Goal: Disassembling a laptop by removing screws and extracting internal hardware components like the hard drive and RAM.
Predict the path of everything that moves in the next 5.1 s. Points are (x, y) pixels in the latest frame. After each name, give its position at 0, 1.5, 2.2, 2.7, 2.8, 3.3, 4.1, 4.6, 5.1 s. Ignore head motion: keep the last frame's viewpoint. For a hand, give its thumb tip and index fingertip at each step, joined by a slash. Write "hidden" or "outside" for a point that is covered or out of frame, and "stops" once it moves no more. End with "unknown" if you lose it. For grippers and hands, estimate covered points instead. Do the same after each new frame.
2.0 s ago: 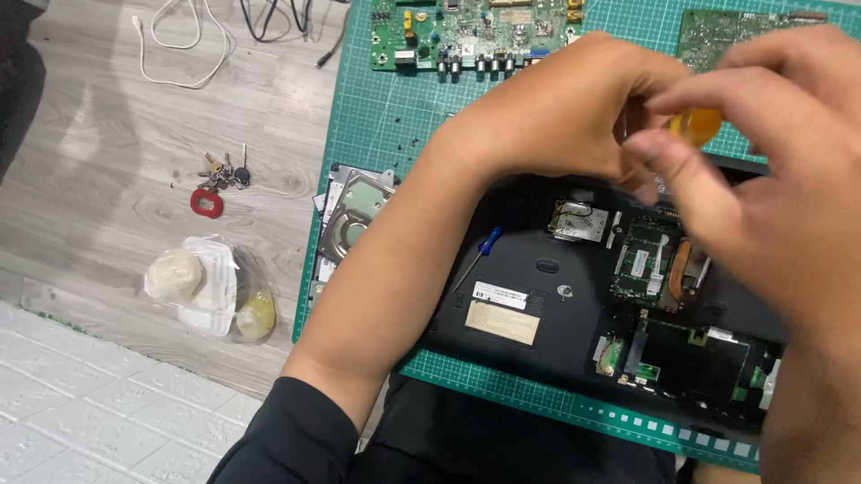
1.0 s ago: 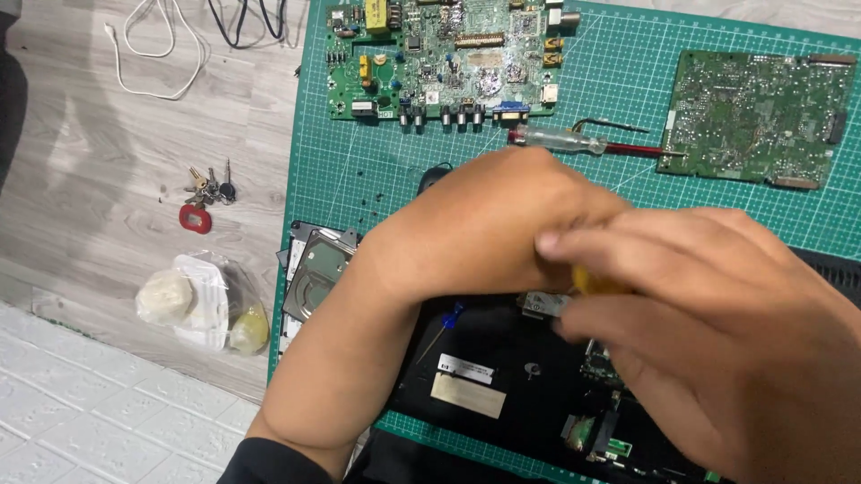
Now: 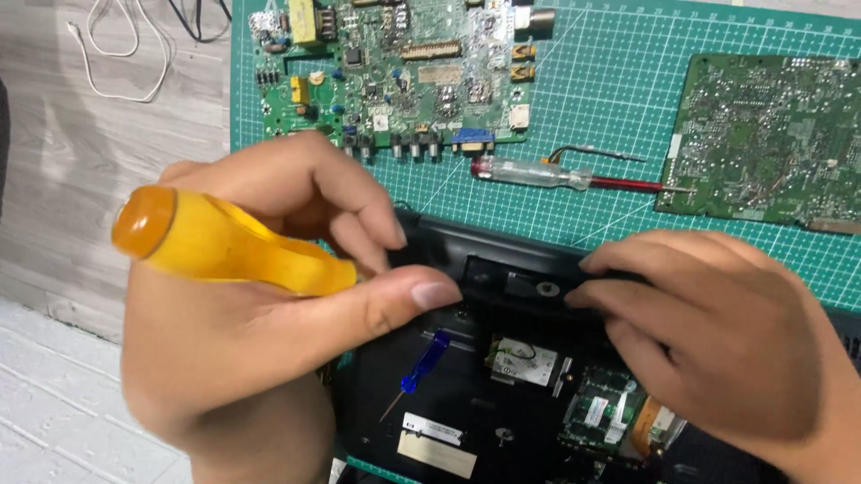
yellow-handled screwdriver: (256, 253) (305, 303) (358, 314) (532, 371) (541, 362) (543, 353) (534, 364) (523, 358) (535, 310)
left hand: (446, 303)/(388, 252) (413, 326)/(422, 275) (380, 362)/(435, 321) (490, 348)/(496, 340) (504, 340)/(496, 337) (522, 324)/(530, 305) (529, 316)/(526, 313) (524, 313)/(536, 310) (515, 320)/(558, 290)
right hand: (619, 315)/(591, 303) (600, 315)/(583, 272) (696, 340)/(671, 325) unknown

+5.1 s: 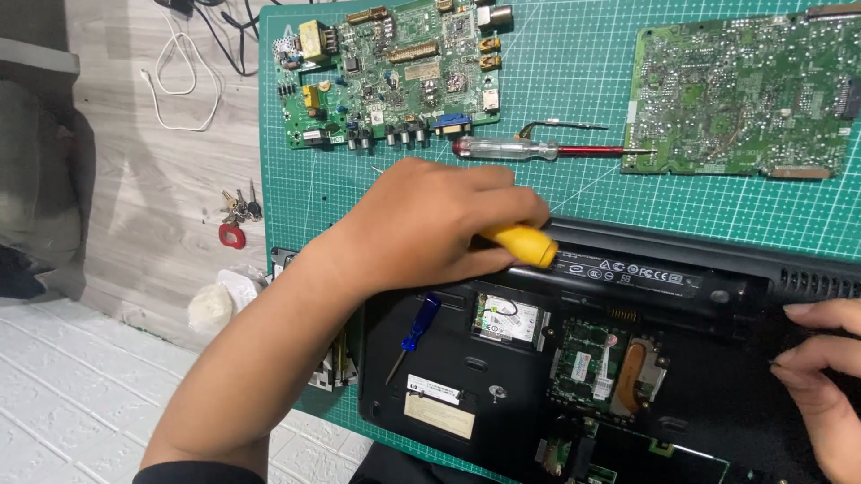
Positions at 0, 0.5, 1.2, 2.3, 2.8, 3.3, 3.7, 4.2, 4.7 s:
yellow-handled screwdriver: (518, 241) (528, 239) (527, 281) (243, 336) (190, 297) (218, 286) (224, 292) (225, 296) (223, 304)
left hand: (503, 255)/(535, 217) (505, 245)/(548, 209) (502, 270)/(526, 240) (296, 353)/(288, 320) (217, 344)/(228, 318) (253, 324)/(255, 303) (263, 329)/(259, 309) (274, 341)/(260, 315) (271, 349)/(261, 323)
right hand: (783, 361)/(789, 368) (785, 354)/(789, 361) (782, 358)/(787, 359) (712, 378)/(719, 364) (567, 274)/(559, 260) (596, 297)/(571, 281) (593, 279)/(583, 275) (572, 288)/(562, 264) (583, 293)/(571, 262)

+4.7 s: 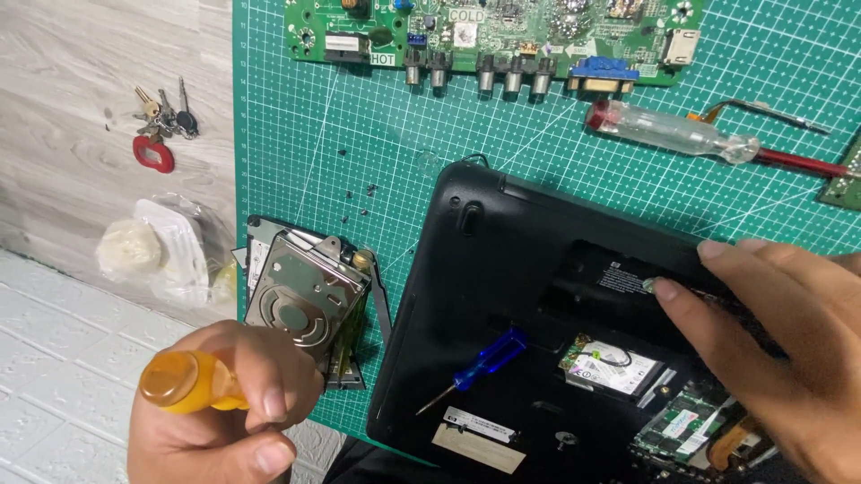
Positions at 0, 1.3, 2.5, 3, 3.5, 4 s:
yellow-handled screwdriver: (199, 383) (369, 444) outside (838, 370) (728, 379) (737, 334)
left hand: (291, 448)/(271, 410) outside/(458, 339) (631, 356)/(634, 297) (628, 348)/(637, 291) (604, 336)/(665, 281) (701, 355)/(770, 376)
right hand: (687, 331)/(686, 296) (766, 351)/(766, 317) outside (779, 408)/(793, 321) (661, 447)/(715, 377) (694, 404)/(730, 348)

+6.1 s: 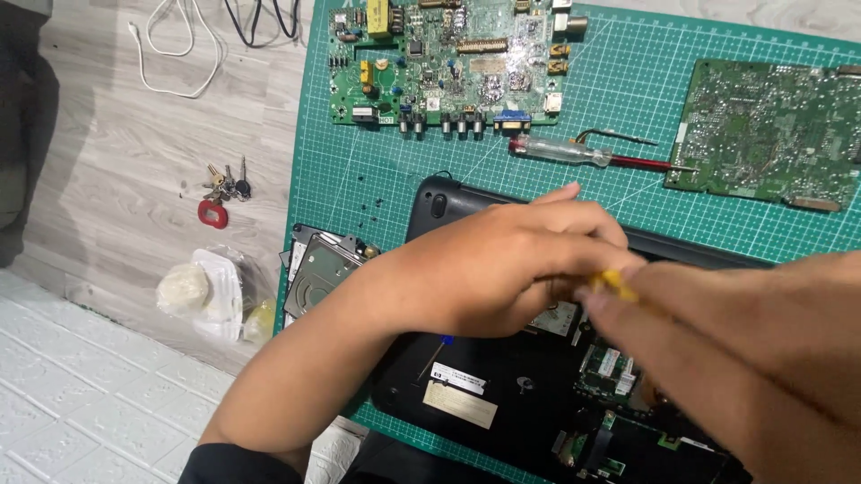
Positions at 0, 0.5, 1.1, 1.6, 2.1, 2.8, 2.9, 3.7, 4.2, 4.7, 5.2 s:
yellow-handled screwdriver: (611, 282) (606, 290) (625, 298) (673, 256) (637, 285) (637, 296) (648, 288) (616, 263) (620, 258) (625, 261) (630, 263)
left hand: (567, 280)/(649, 262) (575, 293)/(629, 280) (582, 314)/(624, 276) (610, 297)/(649, 249) (631, 294)/(649, 264) (611, 275)/(656, 255) (609, 267)/(664, 237) (563, 241)/(629, 243) (612, 281)/(622, 250) (609, 262)/(629, 288) (617, 267)/(639, 285)
right hand: (508, 288)/(564, 241) (594, 348)/(689, 336) (589, 314)/(681, 330) (621, 233)/(758, 284) (698, 282)/(782, 307) (697, 364)/(662, 303) (742, 334)/(704, 284) (713, 256)/(745, 304) (624, 273)/(723, 296) (634, 263)/(747, 304) (750, 318)/(700, 286)

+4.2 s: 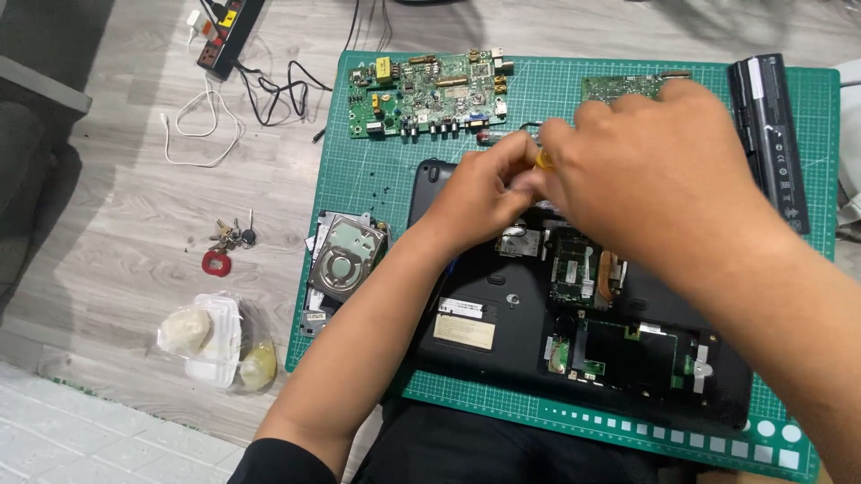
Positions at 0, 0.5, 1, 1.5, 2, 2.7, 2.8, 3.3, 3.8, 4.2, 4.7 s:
yellow-handled screwdriver: (543, 160) (547, 166) (551, 172) (555, 177) hidden hidden hidden hidden hidden (543, 175) (542, 170)
left hand: (545, 194)/(546, 168) (542, 185)/(555, 190) (546, 183)/(560, 189) (538, 185)/(557, 179) (518, 185)/(540, 188) (533, 187)/(555, 180) (530, 188)/(545, 188) (535, 188)/(550, 187) (525, 183)/(536, 180) (525, 181)/(522, 186) (530, 183)/(541, 174)
right hand: (544, 152)/(592, 149) (550, 157)/(611, 168) (609, 161)/(579, 142) (583, 155)/(635, 180) (580, 158)/(598, 172) (590, 180)/(570, 142) (599, 164)/(580, 155) (584, 182)/(603, 185) (590, 149)/(596, 164) (545, 149)/(607, 175) (588, 167)/(549, 141)

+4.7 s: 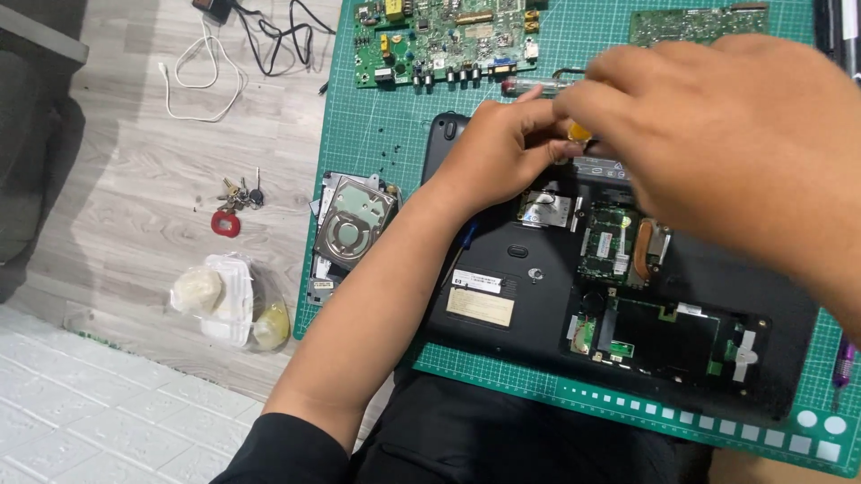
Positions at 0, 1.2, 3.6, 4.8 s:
yellow-handled screwdriver: (579, 132) (619, 134) hidden (836, 339)
hard drive in metal caddy: (355, 222) (355, 222) (358, 220) (428, 375)
left hand: (562, 146)/(576, 136) (567, 162)/(574, 151) (379, 249)/(335, 191) (404, 377)/(466, 297)
right hand: (637, 128)/(591, 96) (603, 138)/(597, 103) unknown

